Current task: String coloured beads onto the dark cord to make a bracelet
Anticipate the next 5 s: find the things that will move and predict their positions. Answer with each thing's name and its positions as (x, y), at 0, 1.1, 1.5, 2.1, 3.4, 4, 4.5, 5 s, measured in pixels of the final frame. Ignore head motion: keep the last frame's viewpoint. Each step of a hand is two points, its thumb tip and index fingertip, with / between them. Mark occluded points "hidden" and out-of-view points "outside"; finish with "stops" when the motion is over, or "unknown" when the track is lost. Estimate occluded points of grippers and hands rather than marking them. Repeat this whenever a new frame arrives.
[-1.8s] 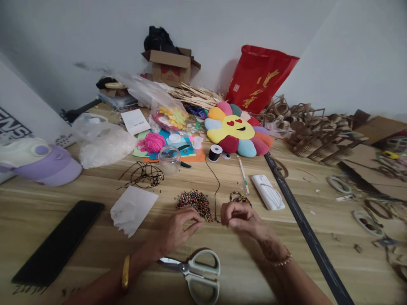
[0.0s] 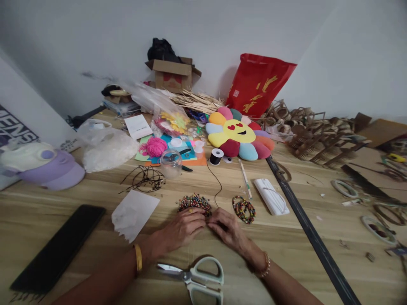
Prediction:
left hand: (203, 228)/(208, 227) (204, 222)/(206, 226) (203, 218)/(206, 221) (201, 226)/(202, 227) (201, 217)/(204, 220) (203, 218)/(206, 221) stops
right hand: (210, 224)/(208, 228) (208, 224)/(206, 228) (214, 215)/(214, 218) (216, 212)/(215, 213) (212, 219)/(211, 222) (210, 223)/(209, 228) stops

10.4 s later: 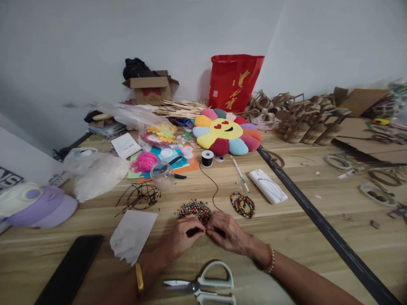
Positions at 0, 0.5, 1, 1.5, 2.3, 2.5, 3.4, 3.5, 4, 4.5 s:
right hand: (208, 231)/(208, 235) (208, 232)/(208, 236) (207, 233)/(206, 236) (207, 232)/(208, 236) (207, 238)/(212, 240) (206, 236)/(209, 237) (210, 225)/(210, 230) (210, 225)/(210, 230) (210, 224)/(211, 229) (213, 214)/(216, 219)

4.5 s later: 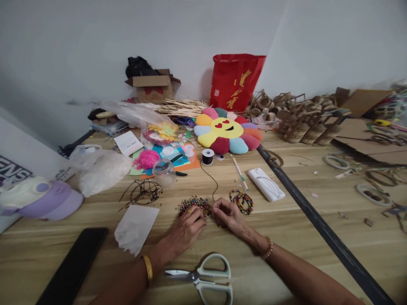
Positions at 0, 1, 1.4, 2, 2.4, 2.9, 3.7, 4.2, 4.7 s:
left hand: (204, 225)/(205, 228) (203, 226)/(205, 230) (202, 227)/(203, 230) (197, 217)/(199, 221) (200, 223)/(199, 227) (201, 225)/(199, 226) (199, 226)/(197, 227) (200, 221)/(200, 226) (200, 221)/(202, 226)
right hand: (213, 209)/(215, 214) (212, 214)/(214, 218) (209, 221)/(210, 225) (208, 222)/(206, 224) (208, 220)/(207, 225) (208, 220)/(206, 223) (208, 220)/(207, 224) (208, 223)/(209, 229) (208, 225)/(207, 230)

